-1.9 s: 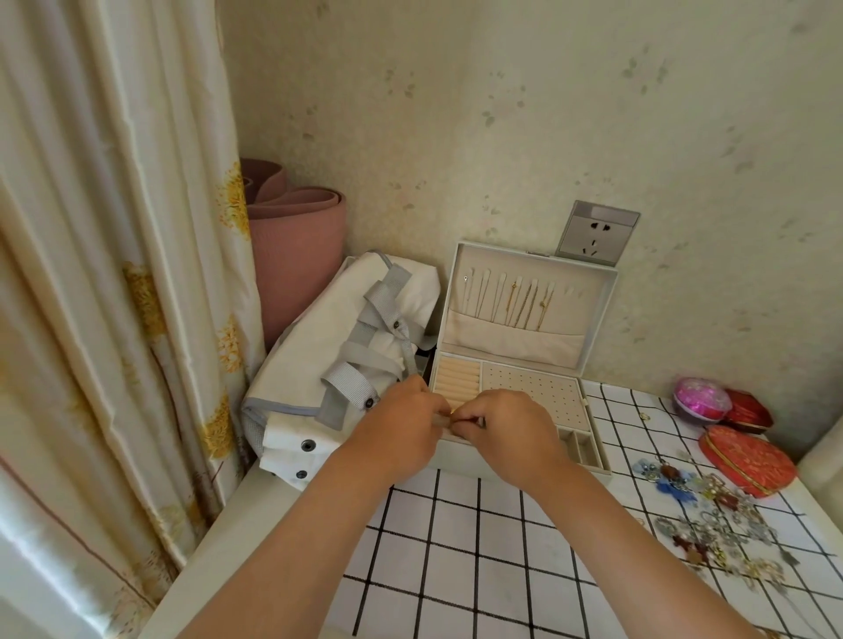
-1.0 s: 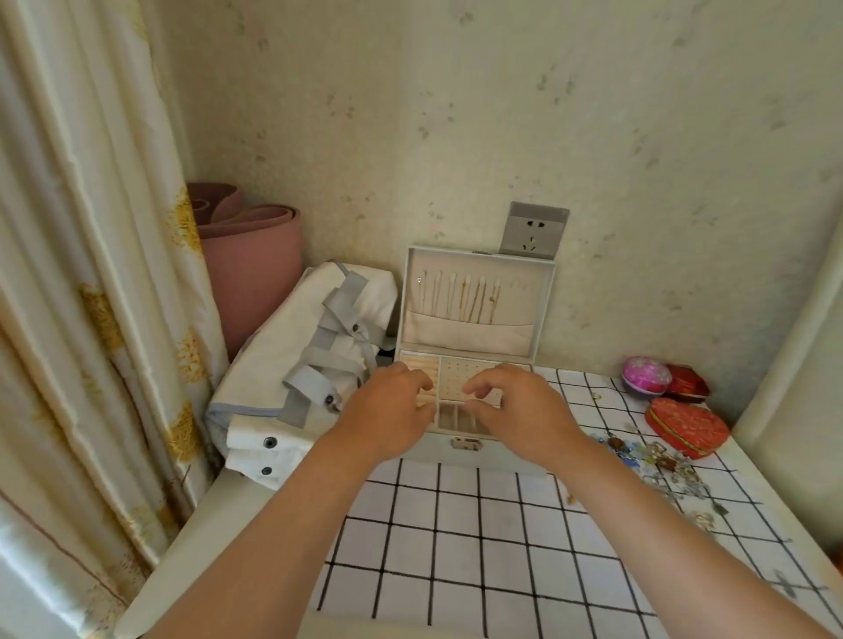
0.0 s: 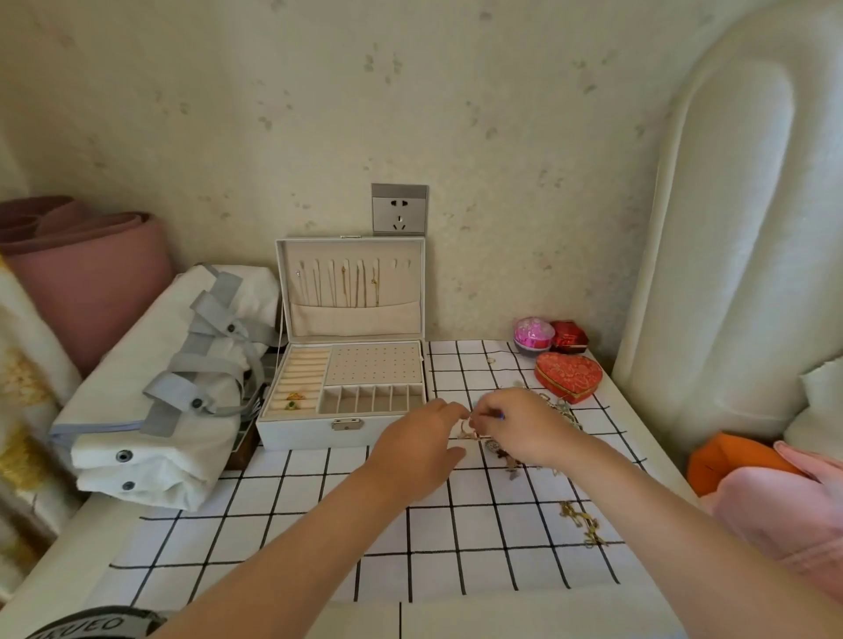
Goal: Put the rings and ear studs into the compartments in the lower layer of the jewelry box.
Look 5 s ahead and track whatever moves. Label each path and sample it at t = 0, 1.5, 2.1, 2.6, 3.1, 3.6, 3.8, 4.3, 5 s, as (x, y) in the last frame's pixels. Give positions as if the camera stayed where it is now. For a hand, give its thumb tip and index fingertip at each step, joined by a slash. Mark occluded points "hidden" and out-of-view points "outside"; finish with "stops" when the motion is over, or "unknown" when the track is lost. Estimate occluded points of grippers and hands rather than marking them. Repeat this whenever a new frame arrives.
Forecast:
large ornate gold ring: hidden (446, 424) (338, 369) (295, 356) (287, 345) (287, 349) (295, 368) (301, 385) (303, 380)
silver ring: hidden (486, 432) (372, 381) (344, 371) hidden hidden hidden hidden (343, 371)
left hand: (465, 441)/(472, 406) (442, 415)/(441, 422) (334, 364)/(331, 371) (286, 356)/(286, 359) (272, 335)/(281, 340) (276, 346)/(279, 348) (274, 359)/(279, 346) (282, 383)/(295, 388) (285, 383)/(301, 370)
right hand: (472, 419)/(469, 427) (489, 427)/(487, 424) (375, 375)/(368, 379) (346, 366)/(343, 365) (275, 354)/(271, 336) (287, 355)/(284, 343) (294, 363)/(289, 362) (296, 379)/(293, 380) (345, 358)/(334, 360)

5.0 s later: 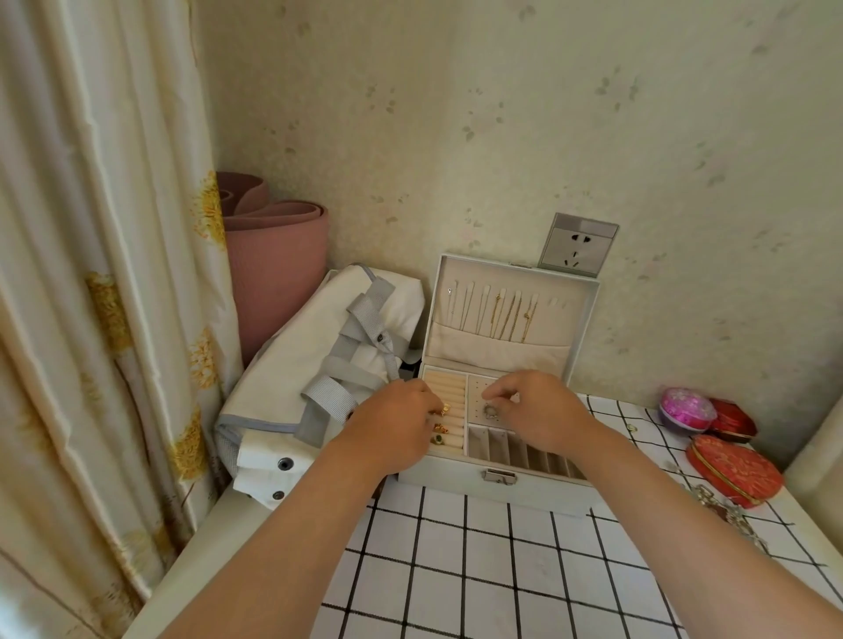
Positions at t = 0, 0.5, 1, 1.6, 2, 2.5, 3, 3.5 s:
silver ring: (490, 411) (488, 398) (431, 377) (427, 368) (445, 386) (441, 398) (438, 396) hidden
left hand: (434, 412)/(447, 399) (427, 411)/(443, 398) (419, 380)/(432, 354) (421, 361)/(428, 359) (427, 389)/(435, 366) (436, 408)/(442, 393) (436, 409)/(434, 402) (442, 409)/(443, 392)
right hand: (496, 397)/(481, 396) (499, 397)/(493, 408) (440, 371)/(431, 371) (434, 377)/(427, 354) (449, 380)/(440, 376) (446, 391)/(434, 391) (453, 397)/(426, 390) (469, 398)/(444, 376)

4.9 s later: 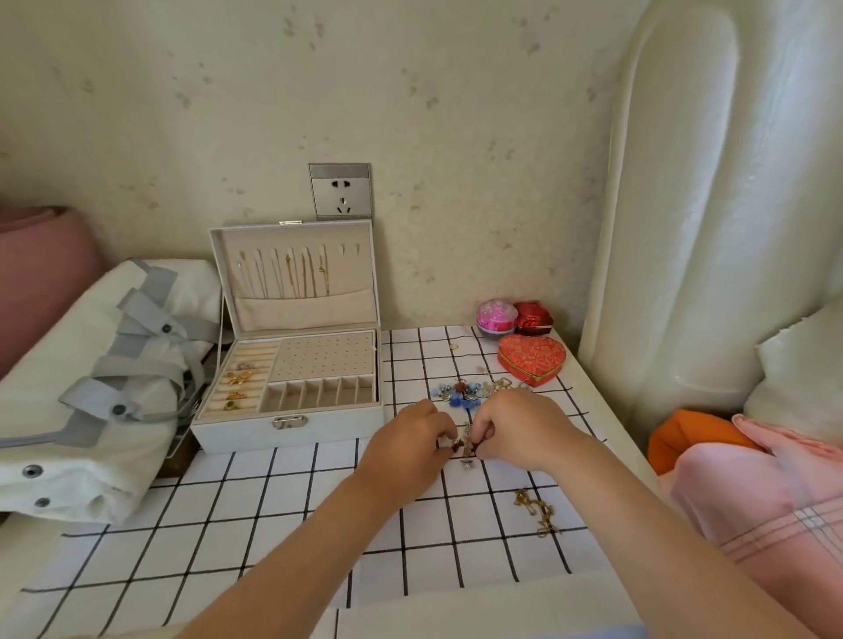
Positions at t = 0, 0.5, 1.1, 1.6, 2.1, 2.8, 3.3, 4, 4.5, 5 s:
red ear stud: hidden (469, 434) (456, 398) (428, 397) (335, 377) (285, 336) (291, 337) hidden hidden (288, 343)
red ear stud: (456, 445) (455, 443) (429, 404) hidden hidden hidden hidden (221, 338) (220, 336) (292, 344)
left hand: (454, 440)/(460, 426) (460, 439)/(465, 433) (441, 409)/(448, 383) (420, 400)/(426, 396) (330, 384)/(336, 383) (237, 360)/(234, 352) (234, 345)/(242, 340) (211, 332)/(221, 335) (217, 332)/(224, 335) (260, 378)/(265, 351)
right hand: (476, 446)/(467, 441) (474, 434)/(468, 433) (466, 395)/(455, 406) (434, 394)/(422, 407) (339, 378)/(325, 368) (285, 335)/(278, 334) (289, 333)/(285, 332) (239, 336)/(225, 327) (227, 340)/(213, 328) (295, 343)/(292, 339)

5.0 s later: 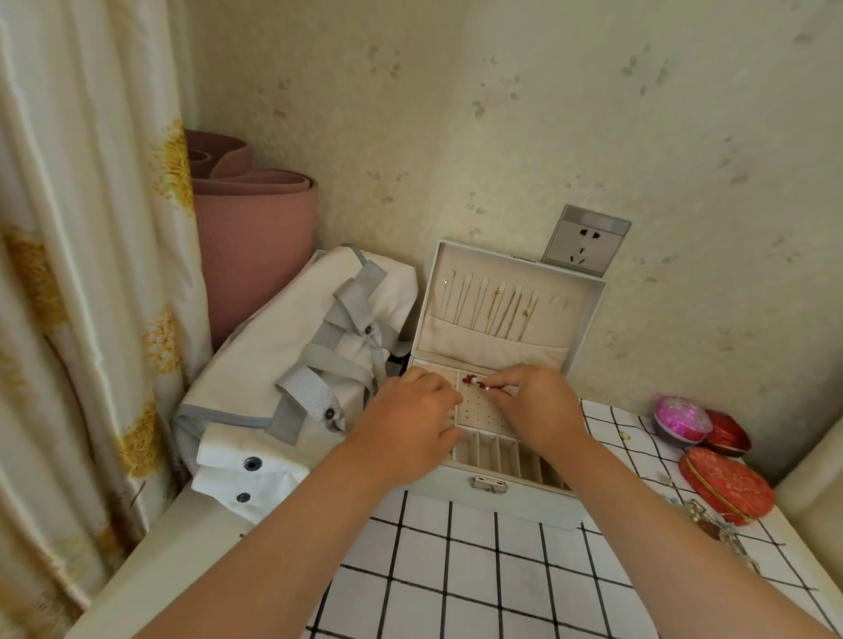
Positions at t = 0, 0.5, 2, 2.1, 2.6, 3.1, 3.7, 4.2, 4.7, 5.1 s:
blue flower earring: hidden hidden (688, 529) (688, 529) (701, 514) (714, 500) (664, 471) (568, 445) (503, 444) (490, 437)
blue flower earring: hidden hidden (662, 515) (662, 515) (640, 519) (644, 525) (617, 460) (506, 484) (463, 558) (460, 563)
left hand: (468, 422)/(468, 389) (474, 435)/(464, 394) (672, 514)/(676, 490) (669, 507)/(671, 494) (626, 498)/(624, 497) (651, 510)/(644, 498) (620, 452)/(632, 447) (504, 484)/(524, 489) (477, 556)/(481, 546) (476, 459)/(462, 469)
right hand: (487, 386)/(480, 379) (486, 387)/(476, 380) (697, 521)/(685, 504) (690, 522)/(676, 510) (674, 515)/(664, 515) (715, 487)/(698, 488) (666, 447)/(652, 456) (567, 438)/(551, 429) (501, 437)/(493, 430) (497, 431)/(485, 421)

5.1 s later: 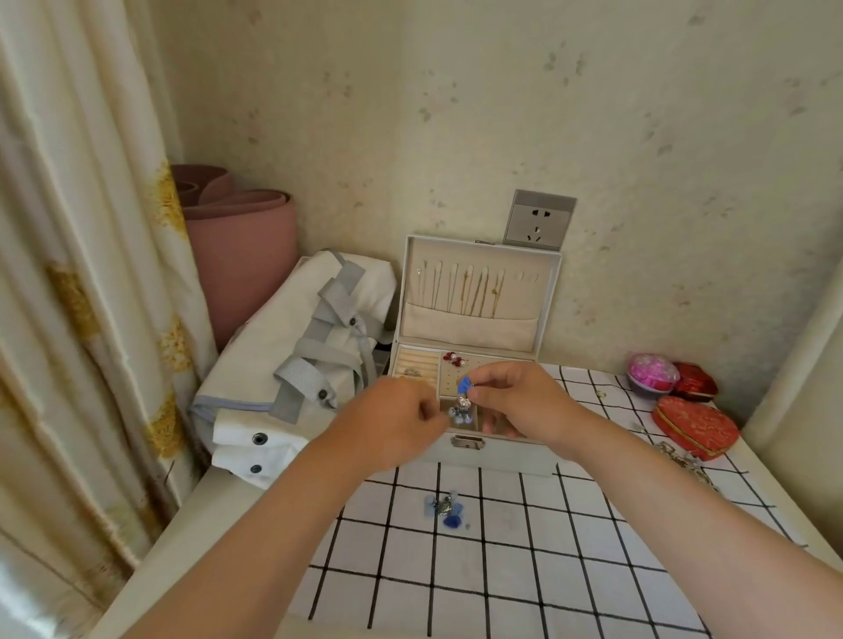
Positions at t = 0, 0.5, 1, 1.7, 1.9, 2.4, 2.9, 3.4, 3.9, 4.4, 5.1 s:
blue flower earring: (462, 399) (453, 385) (456, 388) (455, 417) stops
blue flower earring: (445, 509) (445, 509) (445, 509) (445, 509) (445, 509) (445, 509) (445, 509) (450, 506) (457, 465) (451, 403) (447, 396)
left hand: (449, 418)/(438, 427) (454, 394)/(457, 389) (456, 387)/(461, 381) (439, 415)/(453, 409) (441, 420)/(452, 415) (439, 420)/(450, 407) (446, 432)/(459, 407) (439, 489)/(448, 484) (457, 468)/(457, 456) (442, 398)/(438, 391) (458, 401)/(449, 385)
right hand: (469, 394)/(459, 387) (459, 382)/(456, 374) (463, 387)/(451, 379) (458, 409)/(444, 411) (455, 405)/(437, 408) (456, 411)/(447, 411) (466, 426)/(451, 424) (448, 511)/(446, 500) (458, 464)/(461, 455) (458, 412)/(456, 409) (453, 399)/(448, 388)

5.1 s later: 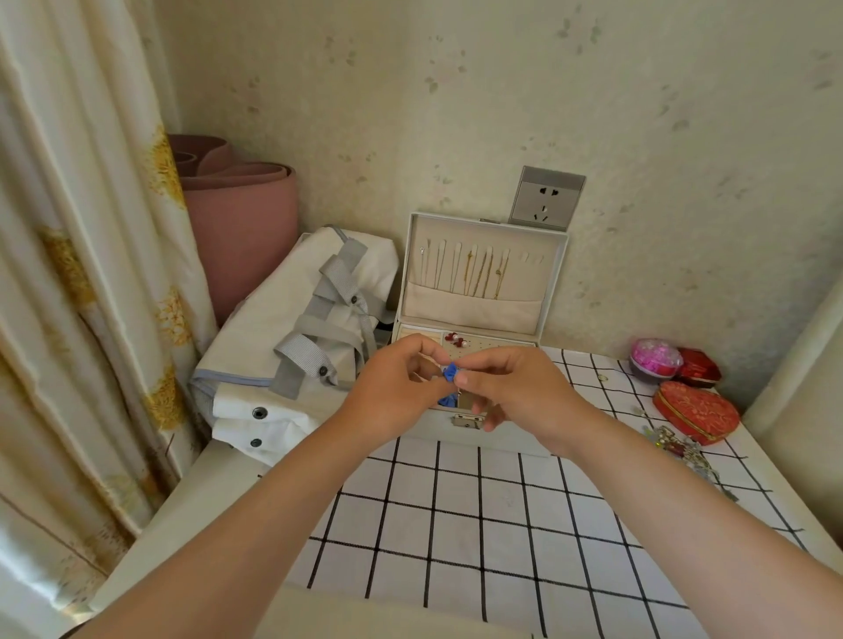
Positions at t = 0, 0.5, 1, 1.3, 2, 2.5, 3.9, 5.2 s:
left hand: (459, 379)/(450, 364) (442, 407)/(453, 384) (438, 398)/(447, 371) (443, 396)/(454, 380) (450, 385)/(461, 363) (450, 385)/(452, 371) (433, 380)/(433, 370) (454, 388)/(436, 363)
right hand: (454, 378)/(448, 367) (463, 370)/(450, 370) (455, 375)/(441, 367) (453, 376)/(441, 381) (486, 372)/(460, 363) (461, 377)/(450, 381) (450, 378)/(428, 375) (452, 379)/(435, 381)

